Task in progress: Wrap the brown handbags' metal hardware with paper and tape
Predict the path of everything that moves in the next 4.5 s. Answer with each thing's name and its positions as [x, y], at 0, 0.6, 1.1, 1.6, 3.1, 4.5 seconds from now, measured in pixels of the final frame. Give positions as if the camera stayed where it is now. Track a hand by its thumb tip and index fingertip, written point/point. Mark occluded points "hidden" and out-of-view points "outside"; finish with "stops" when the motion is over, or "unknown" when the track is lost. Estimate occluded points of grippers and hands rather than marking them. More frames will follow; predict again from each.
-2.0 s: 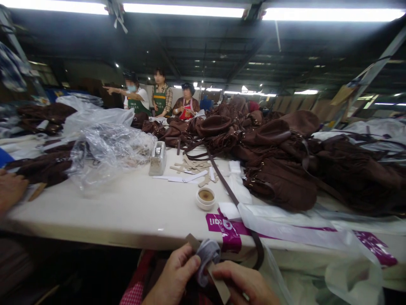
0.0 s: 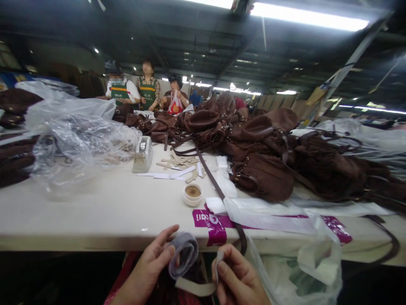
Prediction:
coiled handbag strap in grey tissue wrap: [183, 256] [191, 258] [186, 251] [190, 252] hidden [193, 260]
white and brown paper strip: [199, 288] [198, 256] [191, 246] [192, 255] hidden hidden
left hand: [177, 245]/[178, 228] [189, 254]/[186, 250] [185, 249]/[186, 248] [188, 254]/[187, 260] unknown
right hand: [217, 261]/[216, 268] [200, 251]/[205, 267] [194, 245]/[198, 258] [193, 251]/[200, 263] [193, 179]/[195, 185] [205, 263]/[202, 273]

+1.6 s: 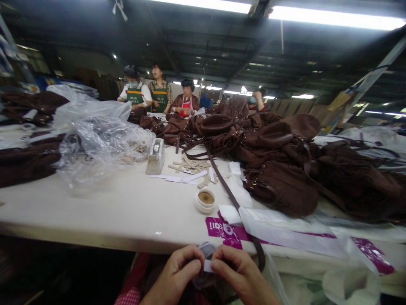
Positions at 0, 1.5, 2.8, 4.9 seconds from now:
coiled handbag strap in grey tissue wrap: [206, 263] hidden [208, 272] [214, 293]
right hand: [210, 262]/[217, 276] [210, 186]/[211, 192] [223, 278]/[218, 287] unknown

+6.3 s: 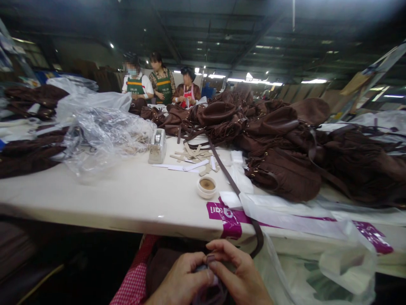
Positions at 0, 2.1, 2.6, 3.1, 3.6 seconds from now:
coiled handbag strap in grey tissue wrap: [208, 284] [200, 303] [203, 295] [202, 283] [200, 282]
white and brown paper strip: hidden [205, 284] [205, 276] [203, 281] [199, 262]
left hand: [216, 279]/[220, 278] [203, 286]/[206, 290] [209, 277]/[205, 282] [206, 265]/[208, 284] [204, 264]/[208, 268]
right hand: [209, 260]/[205, 252] outside [207, 283]/[204, 281] [203, 270]/[200, 272] [200, 261]/[198, 268]

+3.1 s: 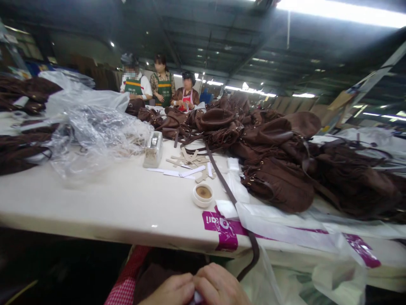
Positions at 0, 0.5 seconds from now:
white and brown paper strip: [198, 297] [194, 276]
left hand: [202, 280]/[203, 300] [201, 279]/[203, 282]
right hand: [199, 284]/[195, 286] [195, 274]/[193, 282]

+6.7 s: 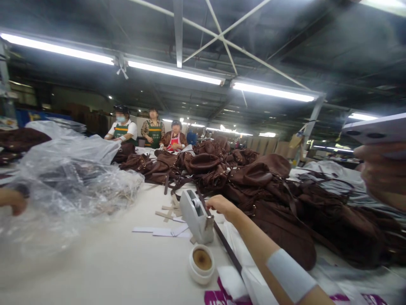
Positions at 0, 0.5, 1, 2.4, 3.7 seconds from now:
right hand: [202, 203]/[205, 208] [214, 226]/[219, 235] [219, 250]/[226, 258] outside outside

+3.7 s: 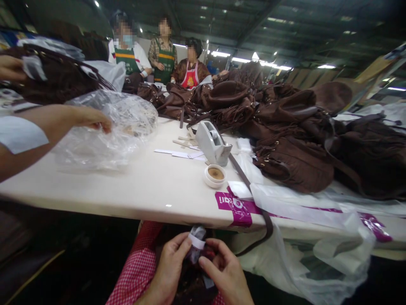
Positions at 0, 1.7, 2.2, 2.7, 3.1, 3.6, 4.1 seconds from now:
coiled handbag strap in grey tissue wrap: [196, 244] hidden [195, 247] [204, 243] [207, 248] stops
white and brown paper strip: [197, 242] hidden [193, 239] [203, 251] [208, 257] [208, 255] [206, 248]

